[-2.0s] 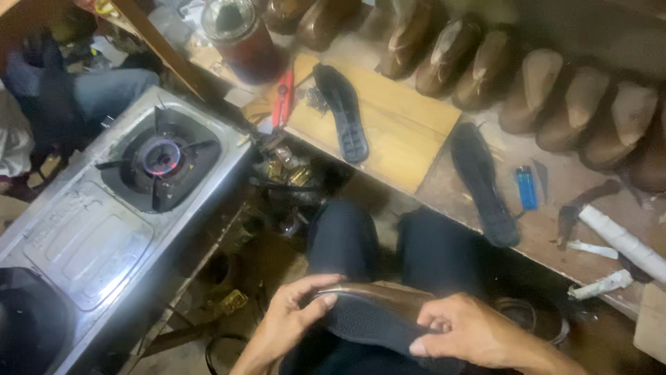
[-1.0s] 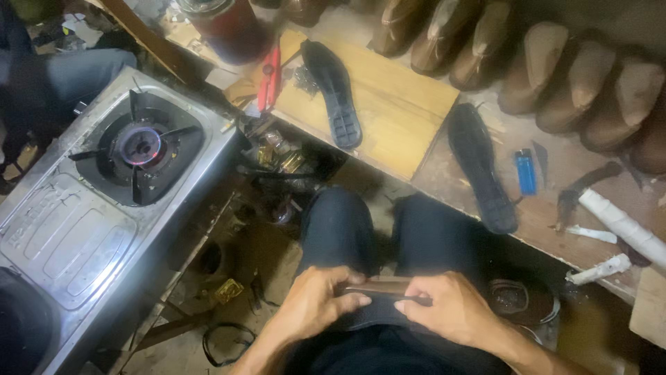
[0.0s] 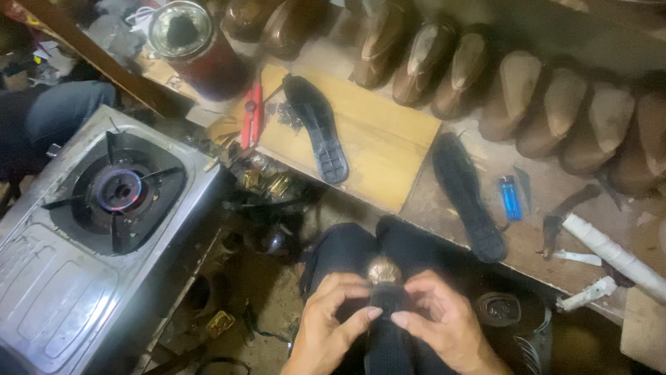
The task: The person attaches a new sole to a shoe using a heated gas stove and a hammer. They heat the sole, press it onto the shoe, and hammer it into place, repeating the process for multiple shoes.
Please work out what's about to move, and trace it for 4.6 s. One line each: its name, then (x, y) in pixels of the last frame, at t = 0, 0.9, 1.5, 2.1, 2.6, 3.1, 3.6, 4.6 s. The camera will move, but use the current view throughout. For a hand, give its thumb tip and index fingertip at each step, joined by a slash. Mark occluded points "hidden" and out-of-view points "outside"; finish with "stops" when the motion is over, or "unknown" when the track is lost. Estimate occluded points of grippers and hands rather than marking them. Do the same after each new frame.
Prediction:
brown shoe with black sole: (386, 318) (390, 312) (401, 343) (397, 370) (374, 374) (373, 318) (364, 311) (396, 312)
left hand: (377, 315)/(369, 294) (383, 291)/(373, 247) (406, 343)/(399, 308) outside/(395, 357) outside/(375, 361) (345, 349)/(339, 330) (343, 342)/(342, 320) (413, 337)/(412, 287)
right hand: (402, 317)/(404, 293) (401, 294)/(405, 281) (420, 343)/(422, 321) (408, 374)/(420, 358) outside/(396, 361) (403, 350)/(406, 318) (383, 332)/(398, 324) (439, 322)/(446, 312)

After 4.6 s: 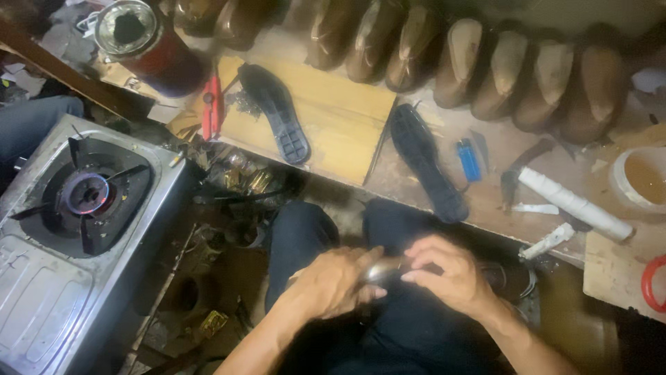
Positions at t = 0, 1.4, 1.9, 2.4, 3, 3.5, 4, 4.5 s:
brown shoe with black sole: (366, 275) (369, 271) (381, 290) (343, 271) (344, 271) (347, 276) (328, 290) (358, 318)
left hand: (382, 295)/(378, 248) (356, 281)/(335, 202) (357, 261)/(328, 204) (295, 254)/(289, 262) (338, 292)/(333, 254) (343, 298)/(335, 274) (261, 268)/(274, 223) (340, 235)/(352, 232)
right hand: (409, 280)/(415, 270) (401, 308)/(383, 252) (386, 335)/(405, 263) (378, 292)/(374, 243) (359, 295)/(364, 279) (363, 301)/(361, 266) (375, 330)/(367, 289) (521, 184)/(522, 158)

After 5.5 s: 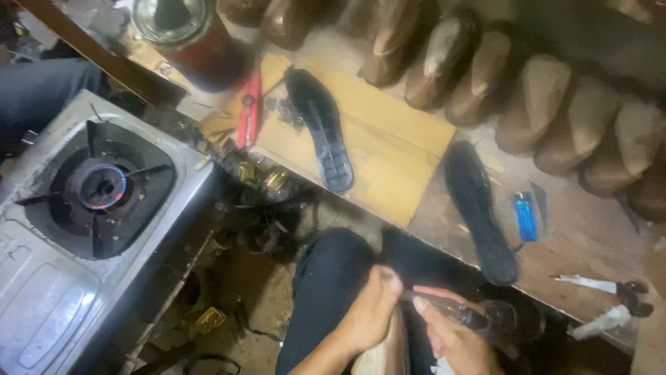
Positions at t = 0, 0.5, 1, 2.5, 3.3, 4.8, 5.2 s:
brown shoe with black sole: (387, 344) (390, 346) outside (380, 336) (380, 331) (380, 349) (389, 344)
hammer with white-wrapped handle: (445, 344) (461, 366) outside outside outside (461, 372) (457, 353)
left hand: (402, 285)/(395, 274) (426, 340)/(408, 282) outside (364, 328)/(409, 354) (370, 330)/(397, 338) (390, 283)/(383, 276) (405, 286)/(395, 283)
right hand: (420, 306)/(419, 298) (453, 331)/(437, 313) outside outside outside/(434, 369) (448, 341)/(440, 334) (439, 318)/(429, 313)

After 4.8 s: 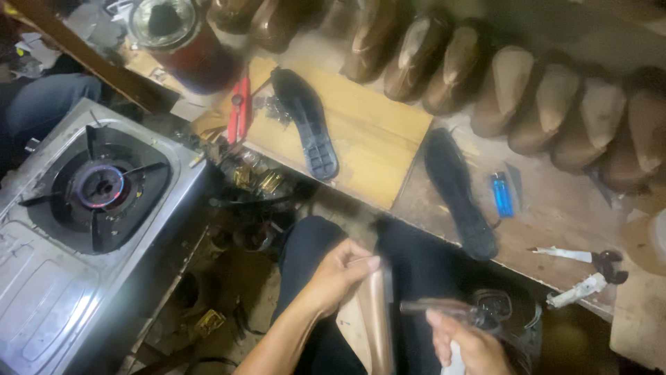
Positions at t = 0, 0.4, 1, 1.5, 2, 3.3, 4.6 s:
brown shoe with black sole: (370, 325) (379, 320) (372, 315) outside outside (372, 315) (371, 311)
hammer with white-wrapped handle: (450, 344) (444, 326) (459, 336) outside outside (447, 345) outside
left hand: (377, 261)/(371, 257) (392, 264)/(383, 263) (383, 315)/(374, 279) outside outside (376, 328)/(382, 316) (364, 314)/(391, 323)
right hand: (436, 316)/(430, 312) (426, 294)/(417, 291) (442, 331)/(431, 312) outside outside (422, 344)/(416, 338) outside/(413, 361)

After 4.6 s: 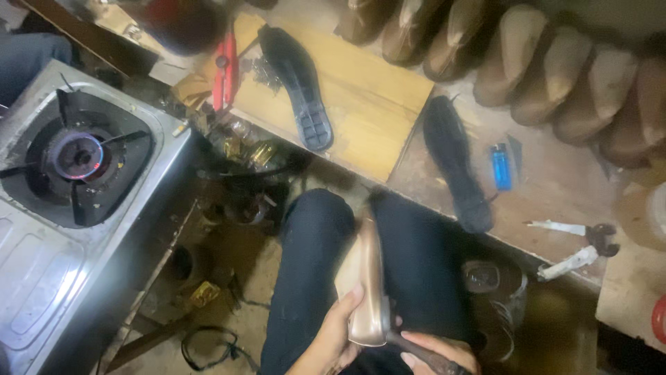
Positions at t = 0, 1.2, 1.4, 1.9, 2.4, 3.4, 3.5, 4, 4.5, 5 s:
brown shoe with black sole: (364, 283) (375, 239) (367, 240) (373, 245) (380, 245) (377, 240) (379, 242) (377, 243) (385, 241) (386, 243)
hammer with white-wrapped handle: (432, 359) (507, 363) (406, 262) (416, 292) (420, 284) (442, 298) (478, 320) (446, 292) (594, 372) (526, 332)
left hand: (357, 287)/(383, 295) (323, 236)/(323, 224) (326, 239)/(328, 227) (328, 241)/(328, 228) (355, 269)/(345, 225) (348, 242)/(353, 230) (346, 246)/(355, 224) (351, 244)/(356, 227) (372, 256)/(370, 227) (366, 243)/(371, 224)
right hand: (407, 351)/(403, 330) (461, 354)/(444, 296) (404, 286)/(404, 251) (414, 302)/(415, 270) (412, 298)/(415, 272) (422, 299)/(426, 269) (415, 305)/(419, 276) (423, 295)/(427, 263) outside/(535, 329) (460, 318)/(460, 298)

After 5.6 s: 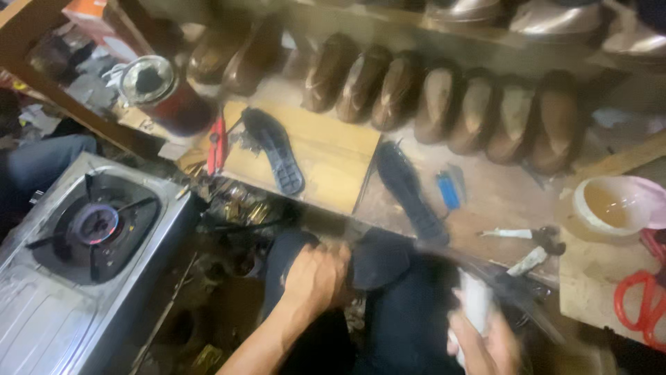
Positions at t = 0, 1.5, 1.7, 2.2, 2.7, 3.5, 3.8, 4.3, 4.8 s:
brown shoe with black sole: (356, 266) (348, 262) (355, 258) (352, 260) (349, 257) (397, 292) (378, 301) (370, 314) (353, 293)
hammer with white-wrapped handle: (475, 304) (339, 307) (388, 313) (485, 326) (483, 244) (492, 215) stops
left hand: (345, 285)/(341, 251) (318, 295)/(301, 255) (321, 294)/(300, 256) (322, 291)/(303, 255) (316, 287)/(297, 245) (344, 296)/(367, 281) (337, 303)/(340, 256) (335, 297)/(342, 274) (284, 265)/(300, 239)
right hand: (446, 311)/(449, 289) (351, 331)/(347, 310) (375, 343)/(367, 319) (431, 345)/(416, 313) (474, 270)/(470, 255) (376, 318)/(393, 264) (388, 344)/(406, 266) (400, 329)/(398, 284) (404, 325)/(392, 288)

